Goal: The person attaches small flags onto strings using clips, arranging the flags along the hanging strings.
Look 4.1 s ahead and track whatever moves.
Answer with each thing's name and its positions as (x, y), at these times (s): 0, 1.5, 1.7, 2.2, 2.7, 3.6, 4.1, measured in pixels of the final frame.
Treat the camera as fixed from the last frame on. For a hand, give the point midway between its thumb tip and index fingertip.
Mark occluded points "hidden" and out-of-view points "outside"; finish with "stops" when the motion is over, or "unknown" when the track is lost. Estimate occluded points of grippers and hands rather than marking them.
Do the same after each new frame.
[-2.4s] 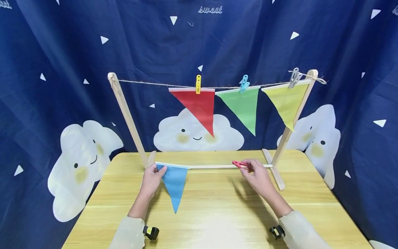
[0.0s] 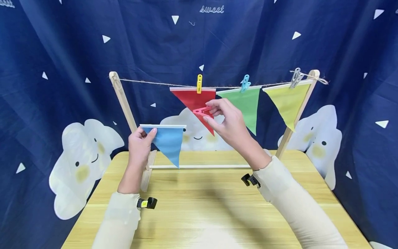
blue triangular flag: (168, 140) (158, 118) (158, 117) (154, 111) (154, 108) (153, 105) (153, 104)
red clothespin: (202, 112) (168, 80) (166, 78) (162, 78) (161, 77) (157, 80) (156, 81)
left hand: (153, 128) (141, 104) (139, 101) (136, 95) (135, 90) (134, 86) (134, 84)
right hand: (204, 112) (166, 79) (164, 77) (161, 74) (158, 71) (153, 74) (151, 75)

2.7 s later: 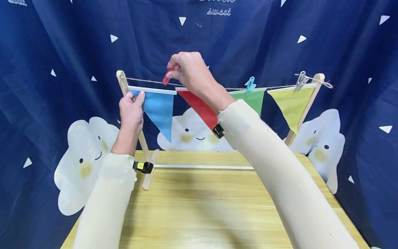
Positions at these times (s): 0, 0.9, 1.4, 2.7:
red clothespin: (168, 77) (164, 80) (162, 81) (161, 84)
right hand: (165, 71) (160, 73) (158, 75) (156, 79)

